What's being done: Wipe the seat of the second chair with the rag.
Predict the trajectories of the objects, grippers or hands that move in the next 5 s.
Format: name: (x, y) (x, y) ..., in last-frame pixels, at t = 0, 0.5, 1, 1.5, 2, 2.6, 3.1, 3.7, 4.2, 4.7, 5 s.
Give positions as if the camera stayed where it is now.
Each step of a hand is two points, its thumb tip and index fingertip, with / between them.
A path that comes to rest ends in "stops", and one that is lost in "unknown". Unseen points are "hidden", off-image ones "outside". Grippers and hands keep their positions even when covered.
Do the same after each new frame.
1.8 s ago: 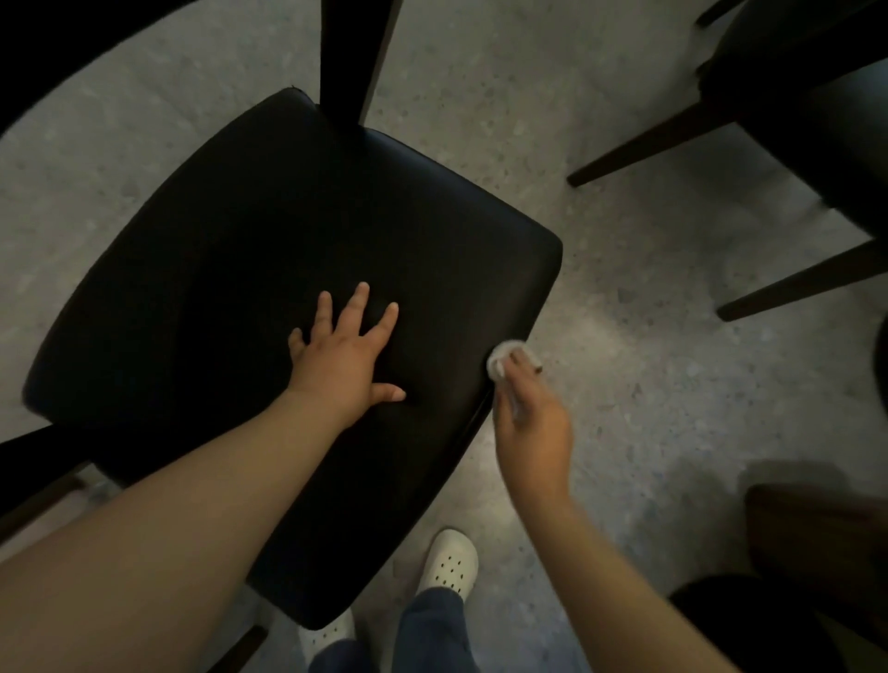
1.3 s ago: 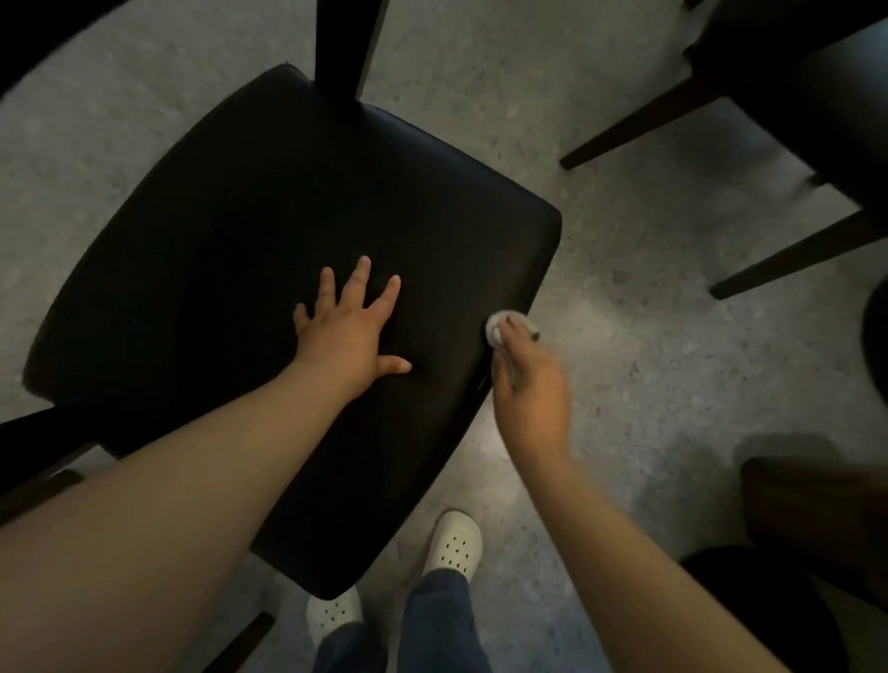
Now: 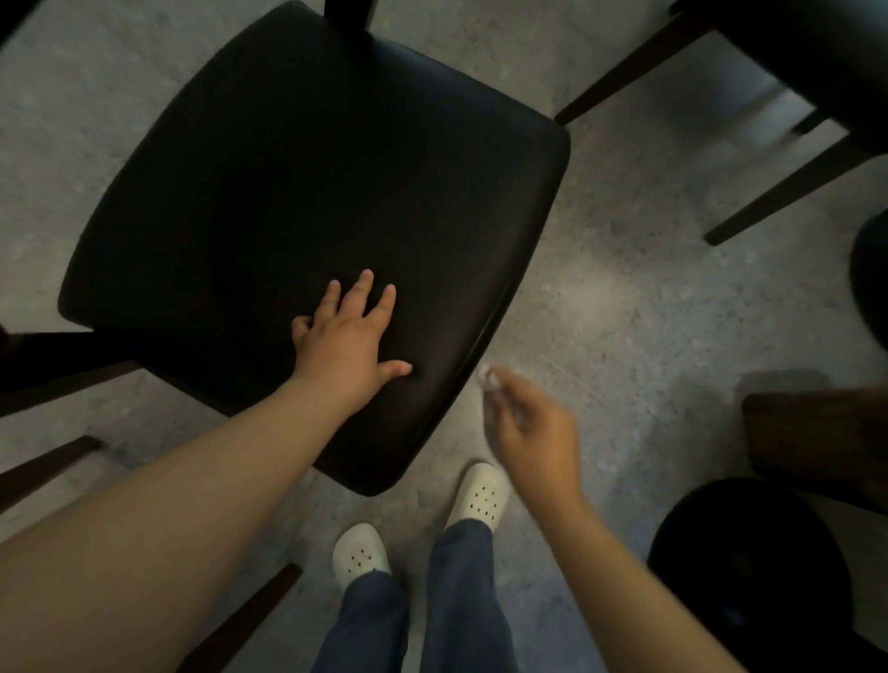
small gray rag: (490, 389) (445, 465) (493, 296) (536, 262) (473, 214) (510, 342) (461, 335) (518, 234) (425, 452) (398, 478) (457, 449)
left hand: (408, 360)/(388, 277) (396, 358)/(389, 280) (397, 358)/(390, 281) (398, 356)/(390, 278) (396, 355)/(361, 274) (397, 349)/(364, 276) (397, 351)/(365, 276) (396, 352)/(363, 278) (372, 391)/(347, 313) (318, 435)/(317, 364) (301, 460)/(290, 389)
right hand: (491, 388)/(484, 366) (451, 474)/(439, 444) (491, 306)/(490, 290) (532, 265)/(541, 243) (471, 235)/(472, 191) (514, 344)/(492, 331) (464, 361)/(444, 329) (513, 247)/(525, 213) (432, 466)/(428, 423) (407, 491)/(397, 451) (468, 436)/(456, 398)

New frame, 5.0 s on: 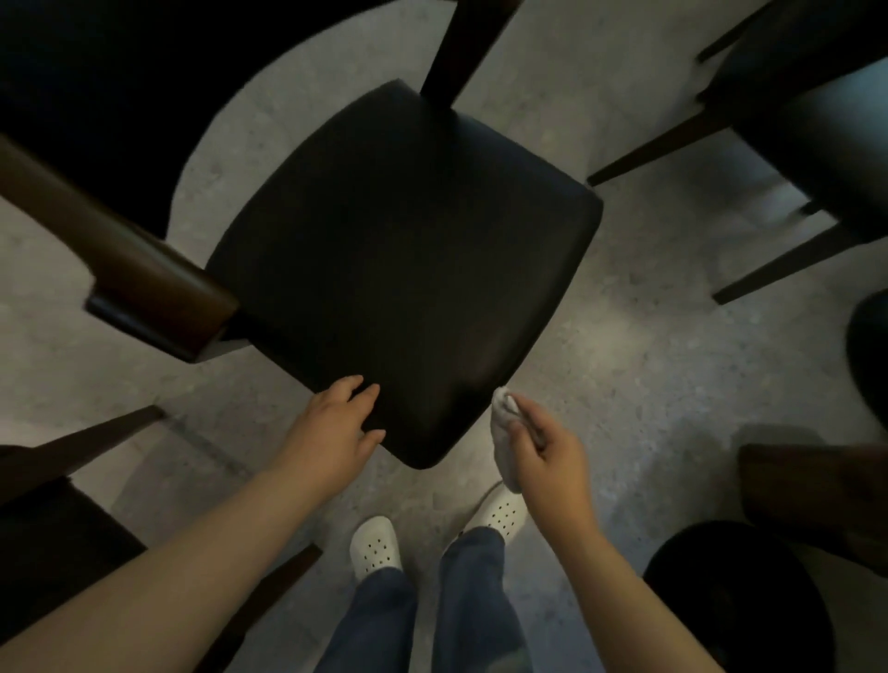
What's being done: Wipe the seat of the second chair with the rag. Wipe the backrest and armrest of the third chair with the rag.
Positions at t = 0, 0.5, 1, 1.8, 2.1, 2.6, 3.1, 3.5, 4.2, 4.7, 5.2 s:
small gray rag: (504, 427) (401, 139) hidden hidden hidden hidden hidden outside outside outside outside
left hand: (385, 423)/(379, 371) (199, 275)/(188, 192) unknown
right hand: (513, 418)/(506, 390) (370, 133)/(378, 76) unknown

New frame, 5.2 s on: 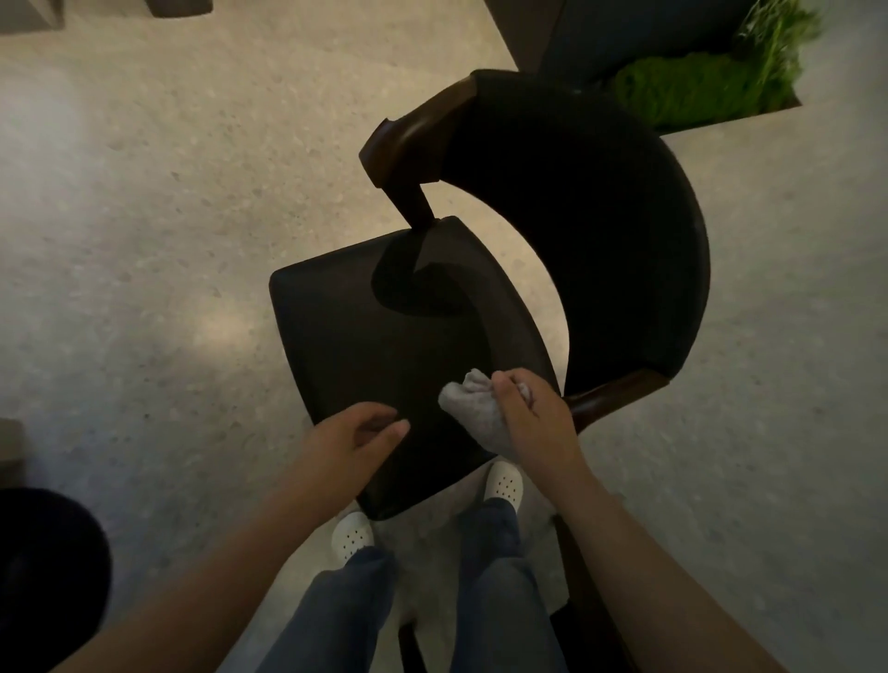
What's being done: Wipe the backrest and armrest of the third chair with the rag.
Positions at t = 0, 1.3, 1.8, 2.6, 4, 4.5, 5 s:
small gray rag: (476, 408) (537, 405) (621, 363) (649, 305) (664, 324) (614, 334) (608, 342)
left hand: (405, 423)/(403, 405) (545, 390)/(537, 391) (634, 355)/(616, 339) (656, 293)/(646, 286) (682, 310)/(663, 305) (627, 317)/(617, 321) (613, 330)/(611, 328)
right hand: (494, 371)/(485, 387) (606, 440)/(592, 429) (640, 433)/(623, 417) (635, 393)/(649, 379) (642, 400)/(649, 385) (636, 401)/(647, 389) (634, 401)/(636, 391)

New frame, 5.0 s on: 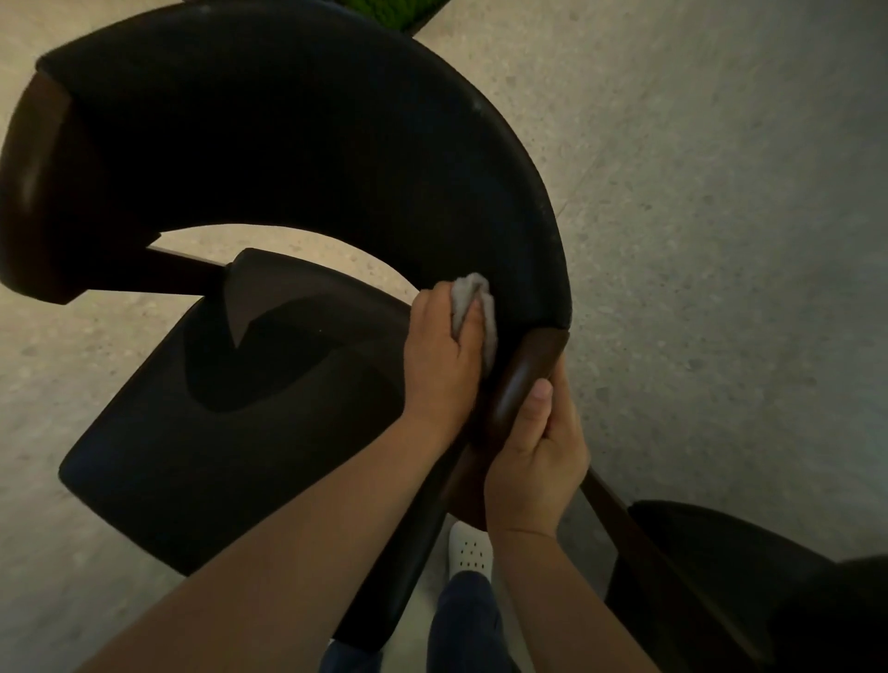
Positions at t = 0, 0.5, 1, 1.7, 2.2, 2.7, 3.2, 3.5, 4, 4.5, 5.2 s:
small gray rag: (476, 314) (451, 315) (481, 256) (539, 246) (468, 274) (473, 285) (447, 320) (438, 280) (512, 217) (448, 246) (464, 253)
left hand: (472, 298)/(470, 293) (451, 301)/(444, 291) (478, 236)/(469, 231) (556, 236)/(541, 225) (473, 250)/(465, 255) (476, 255)/(474, 270) (451, 307)/(448, 305) (442, 265)/(439, 267) (532, 207)/(513, 193) (450, 217)/(439, 227) (457, 216)/(458, 232)
right hand: (544, 387)/(542, 351) (545, 386)/(548, 350) (548, 389)/(552, 345) (547, 388)/(549, 346) (545, 386)/(554, 346) (544, 385)/(551, 344) (545, 386)/(548, 347) (577, 330)/(578, 300) (583, 318)/(548, 295) (584, 315)/(542, 306) (582, 315)/(545, 307)

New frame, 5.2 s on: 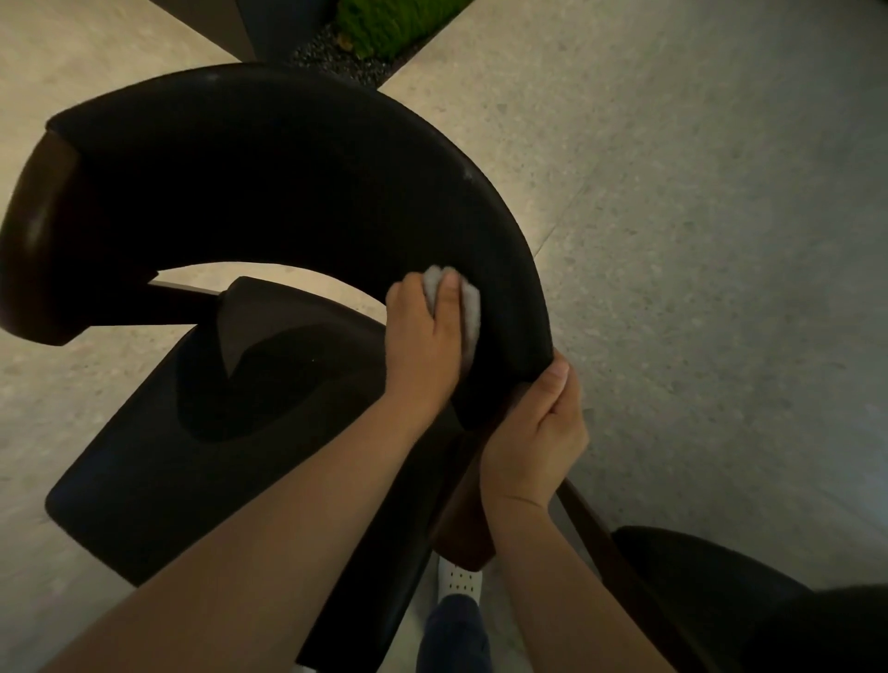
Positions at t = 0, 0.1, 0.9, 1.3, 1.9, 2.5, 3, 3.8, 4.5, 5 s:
small gray rag: (455, 305) (464, 295) (432, 329) (427, 302) (447, 281) (457, 262) (477, 283) (438, 309) (409, 347) (438, 252)
left hand: (448, 272)/(450, 284) (462, 271)/(461, 279) (440, 325)/(430, 312) (431, 291)/(426, 283) (449, 250)/(439, 264) (467, 255)/(454, 258) (481, 291)/(479, 267) (441, 288)/(434, 284) (406, 322)/(407, 316) (437, 224)/(431, 215)
right hand: (564, 372)/(530, 358) (561, 372)/(529, 357) (565, 373)/(531, 355) (566, 373)/(531, 359) (562, 373)/(526, 363) (563, 372)/(529, 360) (563, 371)/(531, 361) (565, 372)/(530, 362) (564, 368)/(528, 361) (559, 289)/(528, 335)

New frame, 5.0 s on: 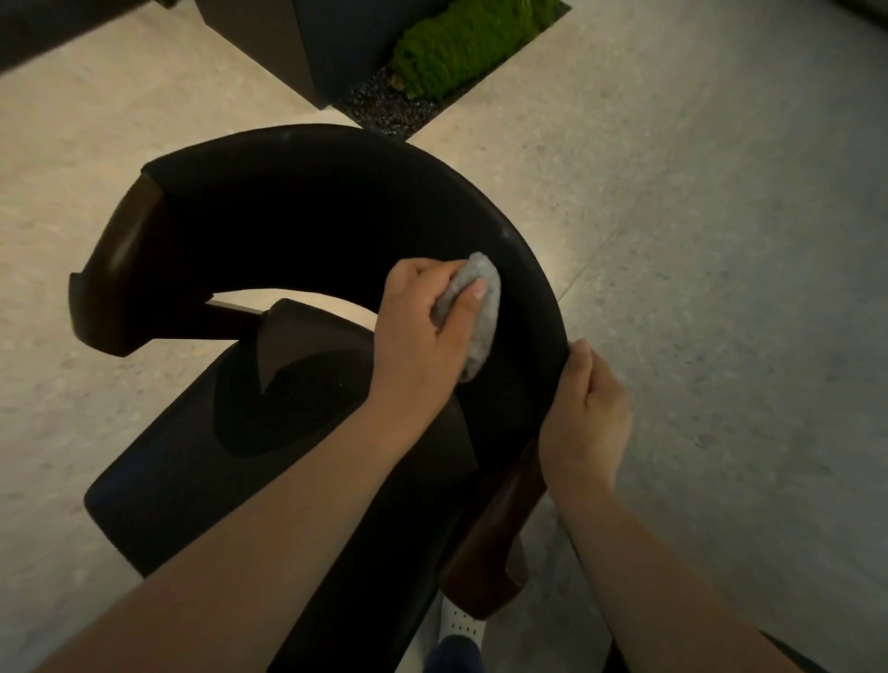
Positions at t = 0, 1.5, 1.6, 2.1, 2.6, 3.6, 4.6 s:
small gray rag: (472, 305) (473, 320) (475, 314) (441, 365) (436, 348) (513, 244) (455, 274)
left hand: (473, 281)/(468, 271) (473, 301)/(472, 298) (483, 308)/(477, 298) (438, 361)/(434, 343) (434, 341)/(420, 321) (523, 233)/(504, 236) (453, 266)/(447, 266)
right hand: (586, 348)/(552, 390) (592, 354)/(548, 375) (592, 354)/(546, 369) (593, 355)/(548, 359) stops

